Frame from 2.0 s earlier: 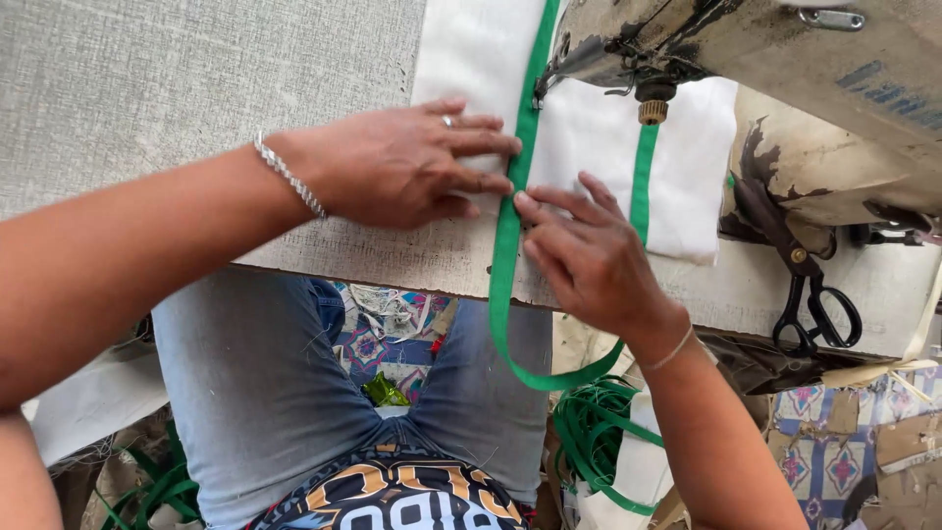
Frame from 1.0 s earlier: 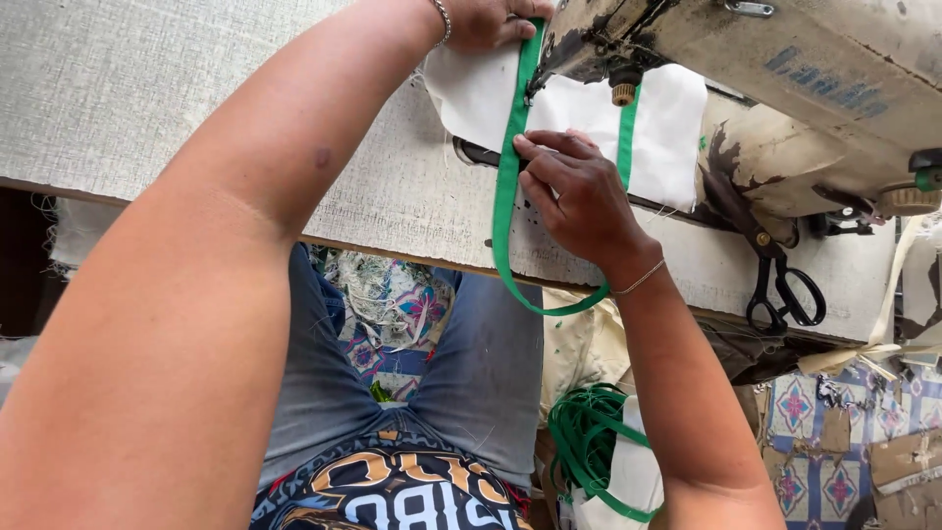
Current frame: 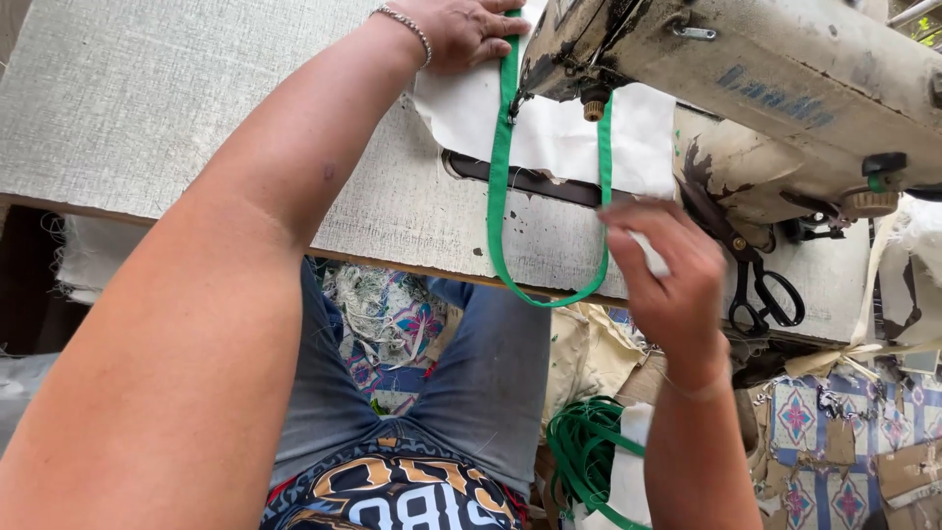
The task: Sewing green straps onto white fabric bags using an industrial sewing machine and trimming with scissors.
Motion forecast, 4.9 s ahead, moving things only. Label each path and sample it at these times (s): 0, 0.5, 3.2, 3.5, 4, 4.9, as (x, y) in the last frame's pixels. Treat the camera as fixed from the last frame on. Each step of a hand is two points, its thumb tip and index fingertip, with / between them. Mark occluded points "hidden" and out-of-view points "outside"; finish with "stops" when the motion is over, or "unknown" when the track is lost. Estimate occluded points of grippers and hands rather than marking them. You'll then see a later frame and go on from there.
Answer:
white fabric bag with green straps: (537, 66) (476, 246) (437, 211) (441, 213) (443, 196) (455, 161)
left hand: (509, 45)/(528, 24) (471, 186)/(472, 152) (493, 164)/(515, 133) (504, 204)/(522, 171) (474, 263)/(509, 241) (475, 274)/(510, 256)
right hand: (611, 230)/(602, 222) (624, 342)/(620, 340) (926, 172)/(941, 157) (707, 223)/(706, 205) (505, 270)/(506, 229) (508, 279)/(506, 240)

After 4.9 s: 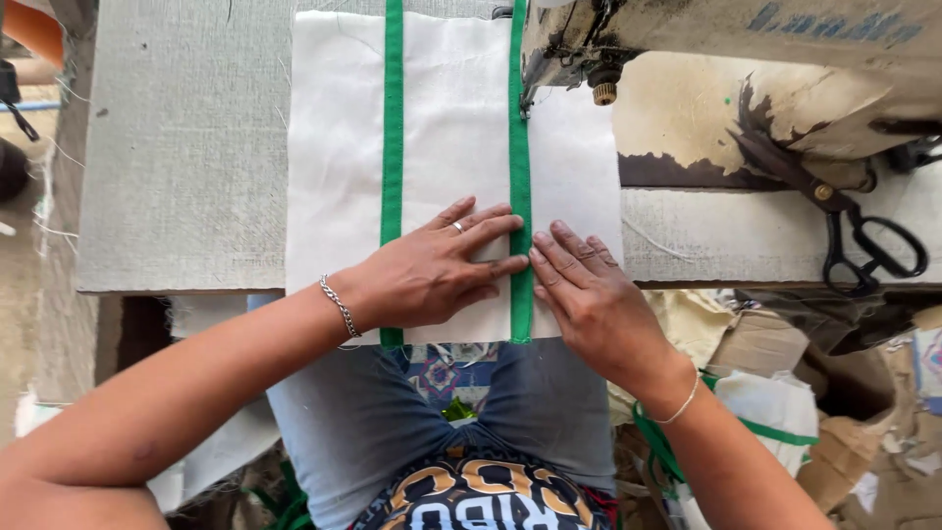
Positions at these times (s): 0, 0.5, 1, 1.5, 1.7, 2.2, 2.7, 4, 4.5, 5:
white fabric bag with green straps: (453, 180) (457, 143) (448, 130) (460, 110) (464, 59) outside outside (230, 273) (214, 273) (220, 272)
black tailor's scissors: (823, 193) (823, 193) (823, 193) (823, 193) (823, 193) (823, 193) (822, 195) (584, 372) (506, 346) (501, 352)
left hand: (495, 291)/(529, 265) (492, 263)/(526, 244) (486, 278)/(520, 263) (487, 271)/(520, 256) (487, 229)/(522, 212) (460, 130)/(501, 103) (484, 123)/(510, 101) (388, 282)/(375, 200) (383, 282)/(368, 200) (386, 284)/(366, 199)
right hand: (532, 289)/(523, 249) (529, 266)/(521, 228) (520, 301)/(522, 250) (515, 304)/(522, 244) (512, 260)/(522, 204) (551, 184)/(575, 140) (800, 243)/(858, 221) (599, 462)/(603, 380) (495, 434)/(514, 356) (490, 435)/(514, 359)

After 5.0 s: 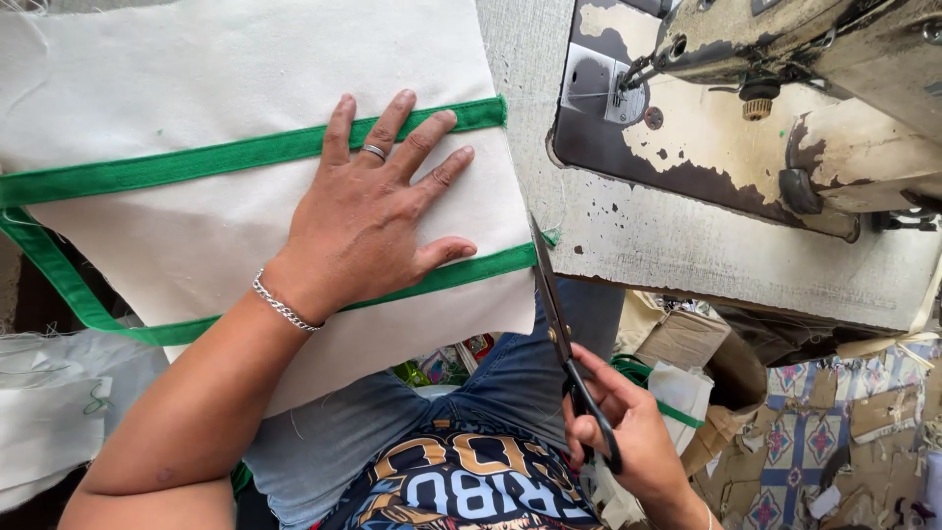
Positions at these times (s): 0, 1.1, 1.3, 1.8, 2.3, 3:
white fabric bag with green straps: (280, 199) (270, 200) (268, 203) (294, 199) (306, 196) (329, 232)
black tailor's scissors: (555, 334) (548, 210) (617, 247) (681, 289) (576, 224) (755, 185)
right hand: (571, 421)/(566, 343) (551, 273)/(562, 229) (612, 312)/(623, 266) (704, 349)/(686, 290) (591, 281)/(589, 247) (732, 238)/(771, 204)

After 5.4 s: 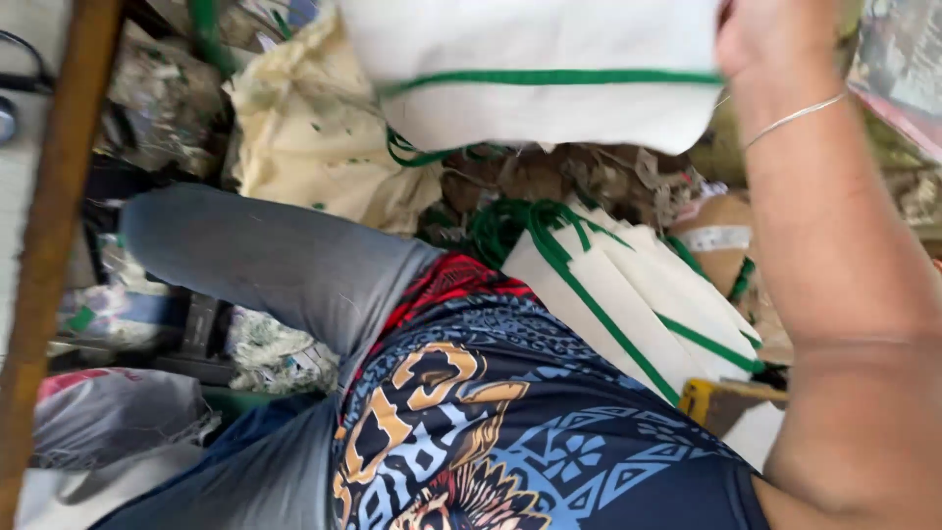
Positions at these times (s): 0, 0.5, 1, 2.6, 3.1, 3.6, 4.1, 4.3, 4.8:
white fabric bag with green straps: hidden (649, 300) (634, 274) hidden hidden hidden hidden hidden hidden

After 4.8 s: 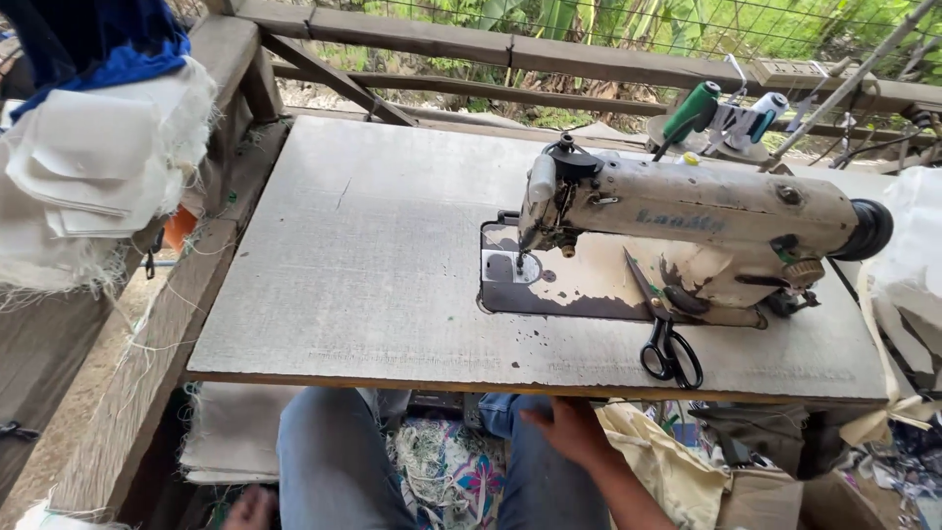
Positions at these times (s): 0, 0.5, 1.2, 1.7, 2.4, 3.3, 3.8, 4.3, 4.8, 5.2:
plain white fabric panel: (235, 430) (235, 430) (235, 430) (235, 430) (251, 412) (141, 495) outside (474, 403) (482, 323) (478, 329)
left hand: (270, 487)/(260, 483) outside/(370, 522) outside (323, 454)/(316, 421) (325, 460)/(310, 449) (323, 435)/(325, 441) outside (379, 254)/(386, 241) (428, 326)/(433, 299) (421, 332)/(428, 300)
right hand: (521, 413)/(543, 402) (504, 378)/(525, 394) (509, 395)/(527, 364) (517, 388)/(527, 365) (524, 389)/(530, 366) (333, 501)/(344, 437) (501, 507)/(470, 517) (578, 301)/(585, 277) (494, 357)/(494, 309) (441, 340)/(441, 292)

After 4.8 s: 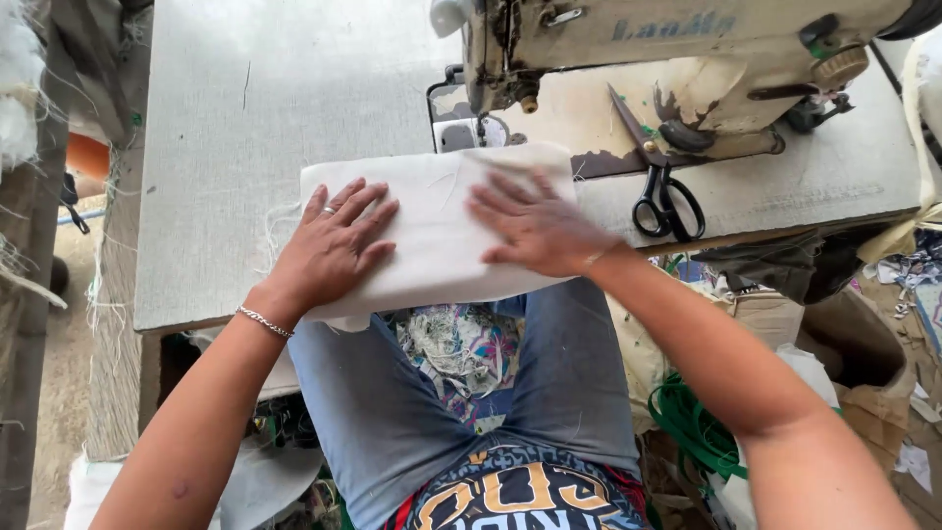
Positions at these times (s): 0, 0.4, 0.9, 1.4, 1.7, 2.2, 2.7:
plain white fabric panel: (439, 243) (435, 245) (439, 246) (440, 241) (439, 239) (440, 232) (451, 229)
left hand: (394, 241)/(397, 205) (389, 249)/(391, 208) (395, 248)/(396, 210) (390, 241)/(380, 191) (386, 235)/(377, 178) (376, 215)/(363, 171) (280, 229)/(258, 177)
right hand: (475, 262)/(470, 205) (409, 256)/(400, 198) (574, 185)/(590, 147) (536, 209)/(547, 155) (541, 191)/(544, 144) (545, 192)/(546, 142) (552, 185)/(551, 142)

